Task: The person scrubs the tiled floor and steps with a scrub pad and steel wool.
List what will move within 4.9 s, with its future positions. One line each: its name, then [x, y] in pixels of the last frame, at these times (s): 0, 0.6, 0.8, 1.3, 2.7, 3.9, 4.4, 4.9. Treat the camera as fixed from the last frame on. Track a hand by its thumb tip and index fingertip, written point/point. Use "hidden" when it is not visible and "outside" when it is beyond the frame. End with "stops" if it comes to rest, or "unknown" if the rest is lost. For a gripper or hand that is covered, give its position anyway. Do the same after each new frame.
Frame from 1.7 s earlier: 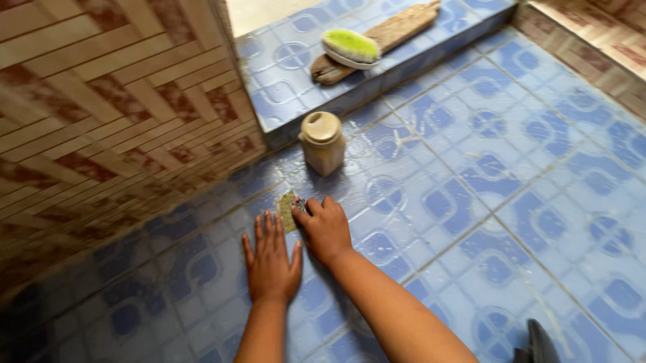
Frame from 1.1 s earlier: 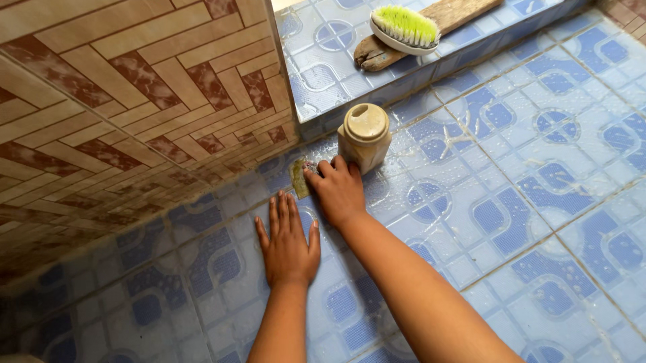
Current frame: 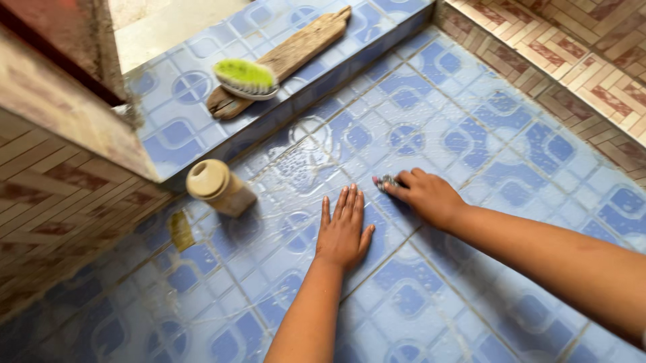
steel wool scrubber: [387, 183] [526, 183] [431, 204] [537, 205] [637, 237] [505, 272] outside [509, 236]
left hand: [371, 226]/[358, 191] [411, 210]/[398, 177] [412, 208]/[402, 174] [409, 206]/[401, 172] [411, 207]/[402, 174] [413, 208]/[404, 177] [471, 257]/[470, 204] [490, 278]/[486, 216]
right hand: [409, 196]/[386, 186] [522, 203]/[513, 176] [445, 220]/[435, 198] [536, 226]/[529, 202] [629, 253]/[629, 234] [508, 289]/[507, 268] outside [519, 260]/[518, 228]

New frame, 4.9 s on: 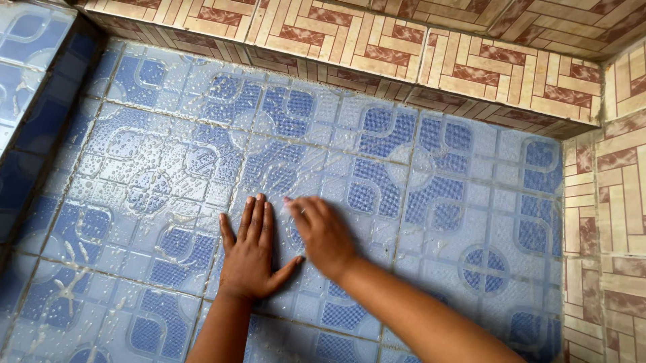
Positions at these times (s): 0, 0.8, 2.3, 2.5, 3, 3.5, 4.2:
steel wool scrubber: [294, 207] [278, 187] [509, 186] [371, 233] [499, 189] [380, 266] [436, 245]
left hand: [300, 255]/[264, 201] [305, 256]/[265, 200] [302, 257]/[265, 202] [304, 257]/[268, 201] [303, 256]/[268, 201] [371, 248]/[361, 206] [370, 241]/[366, 206]
right hand: [315, 221]/[295, 195] [301, 195]/[283, 177] [507, 205]/[501, 171] [388, 253]/[369, 225] [503, 209]/[488, 179] [396, 287]/[384, 258] [456, 260]/[436, 244]

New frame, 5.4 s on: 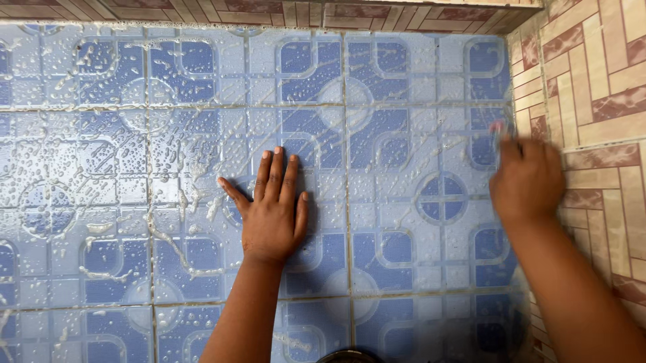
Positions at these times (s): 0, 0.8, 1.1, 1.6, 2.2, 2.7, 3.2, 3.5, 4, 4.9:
steel wool scrubber: [501, 139] [476, 176] [480, 96] [348, 183] [320, 135] [408, 95] [249, 195] [308, 114] [209, 231] [301, 106]
left hand: [300, 192]/[290, 155] [303, 192]/[289, 155] [314, 200]/[288, 157] [316, 203]/[287, 158] [312, 201]/[281, 157] [265, 207]/[241, 169] [233, 218]/[147, 174] [206, 212]/[183, 201] [206, 257]/[180, 229] [172, 262]/[127, 232]
right hand: [509, 156]/[504, 145] [479, 191]/[477, 171] [473, 110]/[477, 91] [377, 197]/[352, 182] [340, 154]/[317, 135] [407, 109]/[407, 91] [277, 189]/[254, 186] [316, 127]/[306, 115] [234, 231]/[213, 226] [309, 117]/[300, 109]

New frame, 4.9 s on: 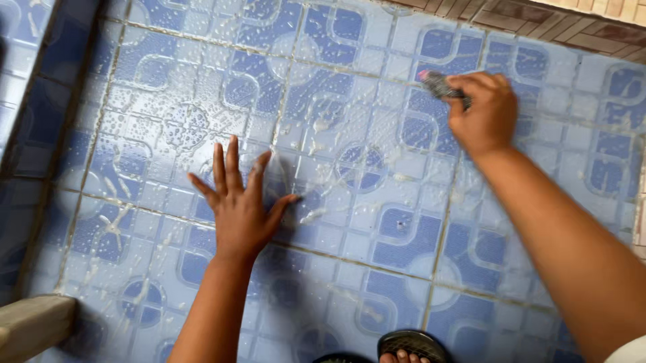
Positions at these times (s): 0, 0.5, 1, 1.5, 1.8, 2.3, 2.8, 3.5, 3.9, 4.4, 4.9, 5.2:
steel wool scrubber: [441, 87] [292, 205] [381, 68] [259, 175] [293, 60] [196, 217] [234, 100] [328, 58] [259, 211] [406, 110] [311, 263] [422, 146]
left hand: [291, 193]/[267, 156] [274, 213]/[248, 174] [271, 211]/[240, 175] [264, 210]/[230, 173] [192, 200]/[154, 171] [179, 198]/[147, 170] [180, 200]/[143, 174] stops
right hand: [445, 99]/[440, 89] [310, 215]/[291, 198] [387, 88]/[381, 68] [279, 178]/[268, 171] [298, 76]/[295, 61] [216, 219]/[219, 214] [244, 120]/[234, 98] [325, 68]/[334, 58] [275, 225]/[276, 220] [394, 121]/[406, 118] [331, 274]/[333, 269] [418, 160]/[430, 153]

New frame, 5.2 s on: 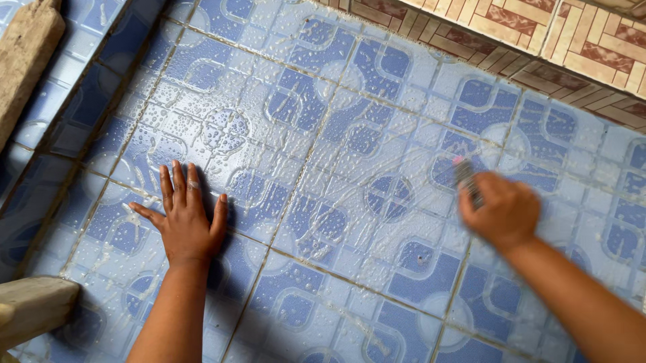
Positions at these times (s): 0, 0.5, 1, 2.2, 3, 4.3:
steel wool scrubber: [466, 179] [440, 212] [590, 163] hidden hidden [462, 94]
left hand: [223, 196]/[189, 165] [304, 196]/[274, 156] [339, 195]/[313, 156] [343, 192]/[318, 149] [342, 187]/[321, 143] [343, 182]/[324, 139]
right hand: [460, 193]/[473, 188] [441, 223]/[451, 215] [580, 173]/[590, 178] [630, 132]/[630, 124] outside [492, 94]/[463, 85]

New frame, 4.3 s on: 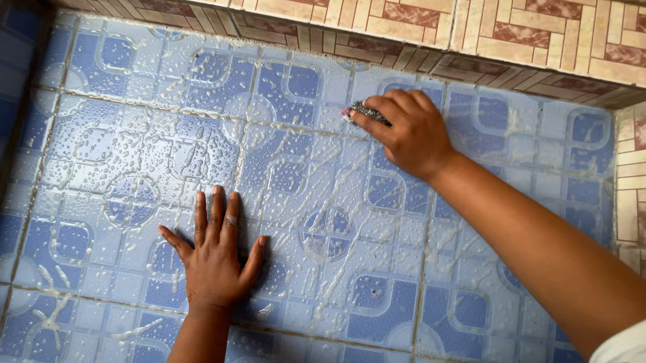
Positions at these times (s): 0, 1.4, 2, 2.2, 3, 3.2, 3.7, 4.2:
steel wool scrubber: [365, 114] [449, 91] [488, 42] [434, 44] [427, 23] [401, 31] [436, 64] [477, 63]
right hand: [394, 109]/[364, 105] [459, 105]/[457, 84] [506, 64]/[487, 43] [452, 64]/[432, 45] [430, 43]/[423, 19] [428, 43]/[409, 22] [441, 80]/[439, 76] [485, 82]/[480, 75]

